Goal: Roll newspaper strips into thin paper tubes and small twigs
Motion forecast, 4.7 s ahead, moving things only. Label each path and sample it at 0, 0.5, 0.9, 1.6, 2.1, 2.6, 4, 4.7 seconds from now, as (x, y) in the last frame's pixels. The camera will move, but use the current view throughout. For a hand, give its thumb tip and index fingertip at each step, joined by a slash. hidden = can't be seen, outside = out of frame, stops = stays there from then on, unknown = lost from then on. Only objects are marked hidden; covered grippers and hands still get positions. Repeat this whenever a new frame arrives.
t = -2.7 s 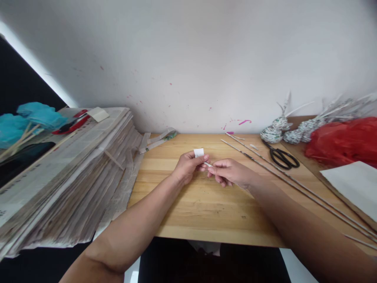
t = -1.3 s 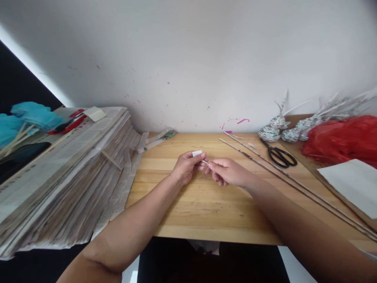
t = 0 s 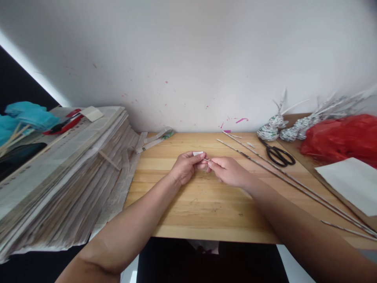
newspaper strip rolled into a thin tube: (208, 160) (207, 161) (208, 160) (208, 159) (207, 159) (212, 167) (208, 158) (240, 170)
left hand: (206, 154)/(206, 155) (203, 152)/(204, 153) (203, 152)/(203, 153) (206, 155)/(206, 152) (204, 154)/(205, 150) (206, 156)/(206, 148) (202, 152)/(201, 152) (189, 146)/(189, 144)
right hand: (209, 162)/(208, 173) (207, 164)/(207, 165) (209, 164)/(209, 166) (208, 160)/(207, 171) (207, 161)/(205, 170) (205, 160)/(202, 154) (209, 160)/(208, 167) (253, 178)/(257, 189)

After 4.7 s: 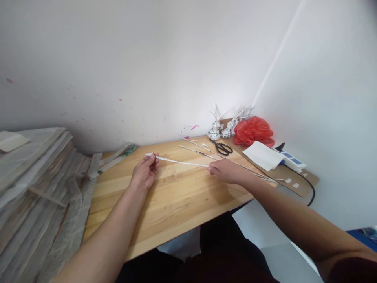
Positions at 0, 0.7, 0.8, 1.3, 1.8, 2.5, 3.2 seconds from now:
newspaper strip rolled into a thin tube: (199, 165) (205, 180) (205, 180) (205, 181) (205, 185) (202, 186) (199, 197)
finished thin newspaper tube: (217, 160) (222, 161) (224, 162) stops
white paper sheet: (263, 156) (263, 156) (263, 156) (256, 154) (251, 136) (243, 154) (229, 138)
right hand: (209, 168)/(213, 175) (223, 164)/(229, 170) (224, 164)/(228, 169) (260, 153)/(263, 148) (262, 135)/(264, 137) (253, 153)/(251, 152) (239, 132)/(238, 133)

